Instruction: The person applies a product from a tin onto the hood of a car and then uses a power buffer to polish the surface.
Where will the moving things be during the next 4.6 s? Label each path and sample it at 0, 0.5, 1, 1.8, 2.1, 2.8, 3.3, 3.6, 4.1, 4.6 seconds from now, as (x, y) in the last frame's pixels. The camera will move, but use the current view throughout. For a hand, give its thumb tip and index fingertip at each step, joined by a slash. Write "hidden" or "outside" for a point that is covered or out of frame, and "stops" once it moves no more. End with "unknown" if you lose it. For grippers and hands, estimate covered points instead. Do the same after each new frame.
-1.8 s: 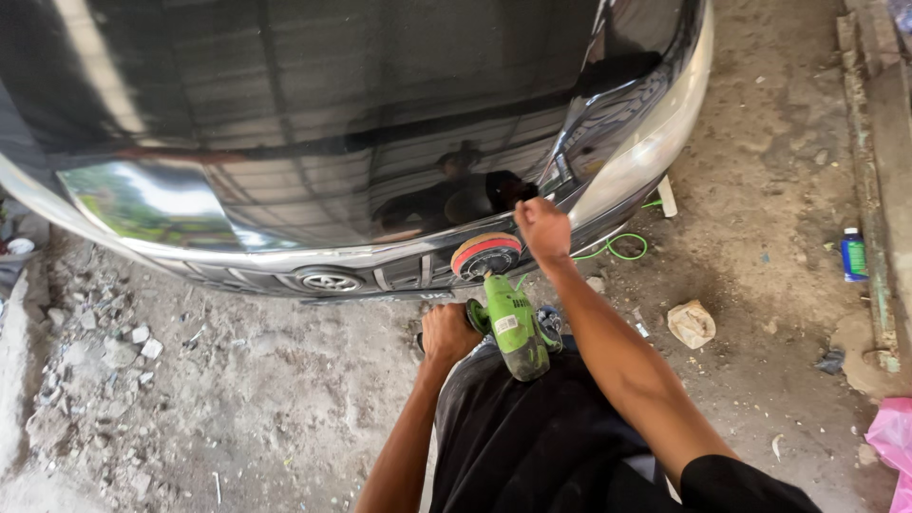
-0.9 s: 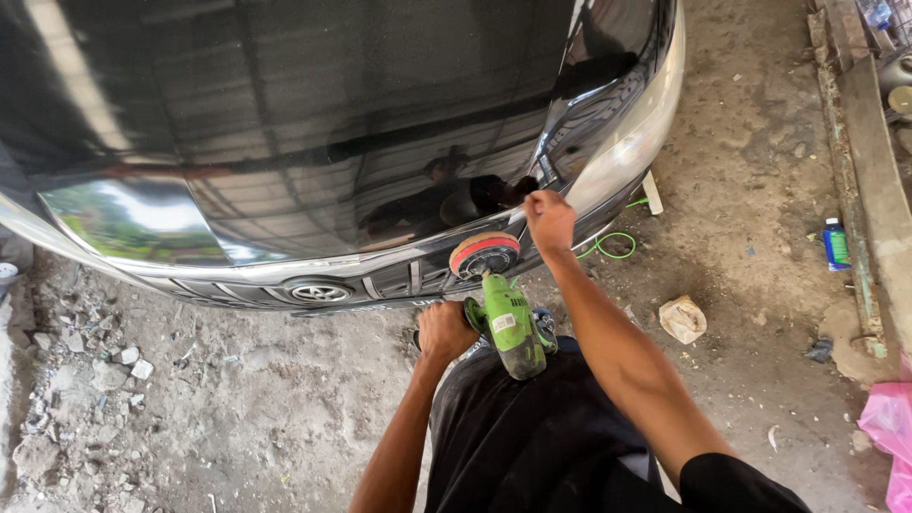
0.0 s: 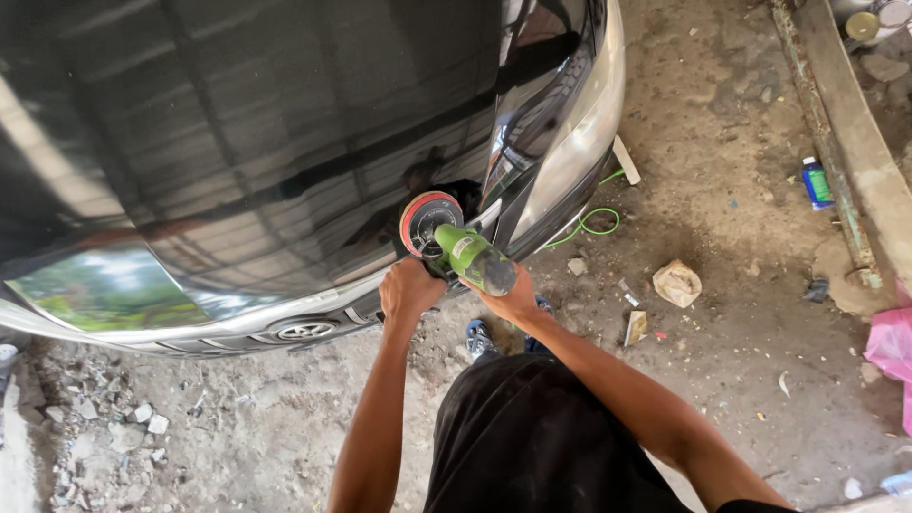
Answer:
green power buffer with red pad: (459, 248) (485, 239) (503, 230) (511, 227) (472, 245) (487, 244) (413, 271) (360, 304) (410, 303) (375, 322)
left hand: (442, 276)/(423, 275) (459, 265)/(443, 261) (473, 254)/(457, 246) (490, 246)/(471, 235) (454, 271)/(435, 268) (463, 274)/(447, 270) (395, 300)/(380, 303) (351, 336)/(331, 345) (382, 328)/(372, 333) (356, 350)/(340, 357)
right hand: (463, 284)/(478, 265) (475, 272)/(488, 249) (490, 259)/(500, 242) (494, 253)/(500, 262) (467, 276)/(483, 255) (484, 278)/(499, 259) (431, 308)/(446, 283) (380, 340)/(397, 322) (424, 339)/(441, 309) (399, 357)/(411, 330)

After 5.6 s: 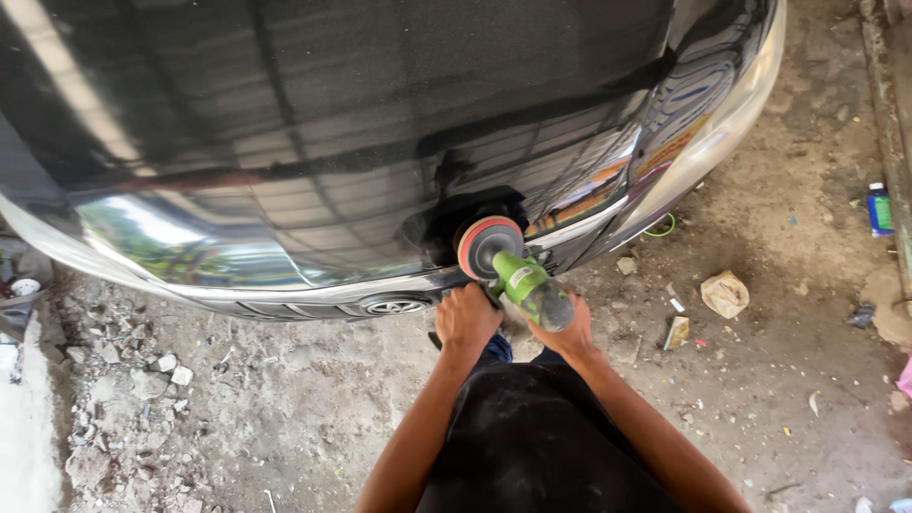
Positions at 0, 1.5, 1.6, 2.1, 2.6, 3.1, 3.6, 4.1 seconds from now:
green power buffer with red pad: (516, 274) (479, 265) (463, 270) (545, 242) (575, 212) (452, 240) (508, 205) (641, 146)
left hand: (497, 308)/(477, 308) (467, 304)/(448, 305) (453, 304)/(436, 306) (522, 269)/(506, 267) (536, 250)/(516, 233) (416, 287)/(394, 294) (477, 246)/(446, 248) (610, 181)/(566, 187)
right hand: (521, 313)/(542, 286) (495, 307)/(517, 277) (494, 309)/(508, 282) (553, 280)/(570, 278) (577, 248)/(593, 234) (466, 280)/(494, 259) (514, 244)/(544, 250) (642, 185)/(659, 177)

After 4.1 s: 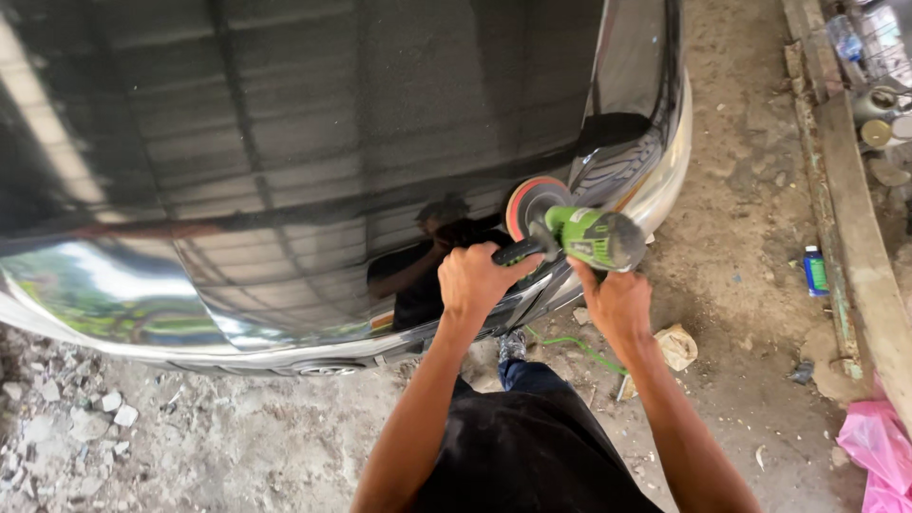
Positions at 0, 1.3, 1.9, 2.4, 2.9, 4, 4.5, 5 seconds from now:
green power buffer with red pad: (570, 228) (436, 249) (579, 207) (471, 234) (412, 252) (534, 224) (400, 257) (438, 263)
left hand: (539, 259)/(501, 259) (405, 292)/(372, 306) (547, 242)/(505, 253) (440, 279)/(407, 289) (386, 300)/(357, 320) (501, 264)/(461, 284) (372, 307)/(343, 329) (409, 311)/(373, 326)
right hand: (571, 263)/(588, 255) (444, 283)/(477, 270) (582, 246)/(610, 251) (481, 273)/(512, 262) (421, 284)/(457, 267) (542, 259)/(567, 251) (409, 292)/(445, 273) (448, 301)/(477, 291)

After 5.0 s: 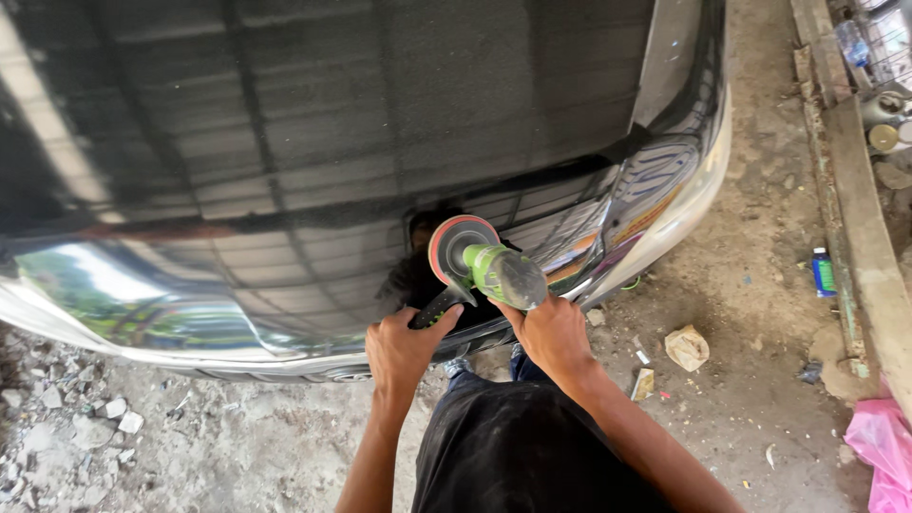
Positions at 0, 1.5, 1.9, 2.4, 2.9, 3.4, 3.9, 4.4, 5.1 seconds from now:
green power buffer with red pad: (484, 264) (481, 294) (567, 277) (633, 269) (499, 318) (525, 312) (602, 302) (489, 322) (596, 314)
left hand: (457, 312)/(420, 329) (459, 344)/(427, 355) (542, 321)/(500, 332) (605, 308)/(560, 316) (475, 369)/(446, 383) (505, 360)/(472, 363) (574, 338)/(532, 337) (469, 374)/(439, 390) (566, 351)/(527, 353)
right hand: (496, 301)/(523, 291) (499, 329)/(529, 307) (578, 315)/(595, 306) (637, 306)/(649, 295) (531, 356)/(543, 335) (544, 353)/(564, 344) (604, 336)/(615, 322) (524, 364)/(536, 326) (601, 346)/(607, 329)

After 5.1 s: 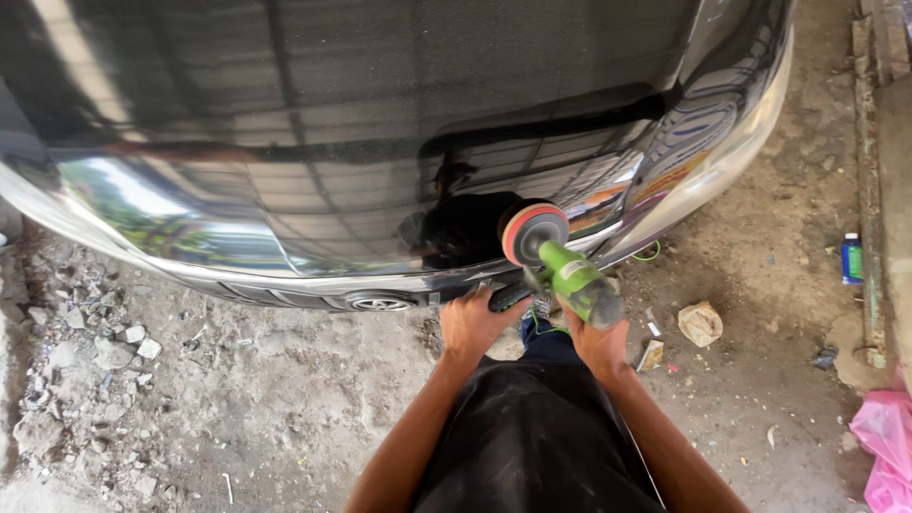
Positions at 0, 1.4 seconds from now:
green power buffer with red pad: (561, 265) (496, 277)
left hand: (528, 300)/(491, 300) (470, 317)/(439, 326)
right hand: (563, 297)/(570, 280) (517, 318)/(536, 293)

